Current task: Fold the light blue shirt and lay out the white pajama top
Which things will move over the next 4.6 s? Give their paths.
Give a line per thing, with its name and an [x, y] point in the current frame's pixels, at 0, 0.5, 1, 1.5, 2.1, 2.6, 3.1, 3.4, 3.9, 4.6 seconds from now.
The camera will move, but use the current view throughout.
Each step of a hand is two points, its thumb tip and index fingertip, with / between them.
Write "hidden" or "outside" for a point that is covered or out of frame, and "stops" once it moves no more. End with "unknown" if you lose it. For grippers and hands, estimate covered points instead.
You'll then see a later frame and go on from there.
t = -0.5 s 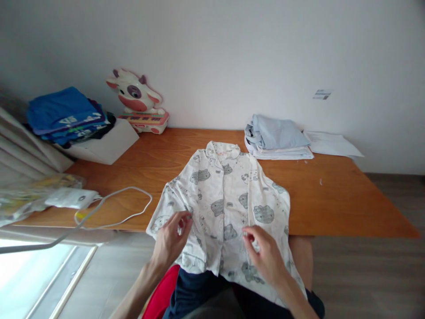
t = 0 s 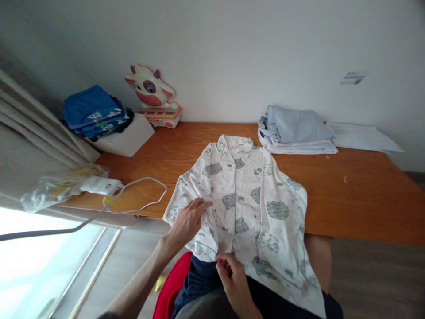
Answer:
white patterned pajama top: [238, 211] [237, 211] [237, 207] [235, 204] [236, 204] [236, 204] [235, 204] [235, 205] [235, 204] [234, 200]
left hand: [201, 212]/[214, 203] [145, 155]/[150, 163] [170, 170]/[162, 162] [198, 190]/[197, 179] [210, 189]/[207, 176] [210, 189]/[207, 175] [210, 189]/[206, 175] [210, 189]/[206, 175] [210, 189]/[207, 175] [176, 232]/[162, 225]
right hand: [217, 262]/[214, 263] [220, 266]/[217, 268] [226, 268]/[221, 267] [264, 251]/[269, 231] [260, 241]/[265, 237] [338, 252]/[333, 249] [370, 241]/[380, 229] outside [310, 220]/[308, 209] [304, 278]/[309, 277]

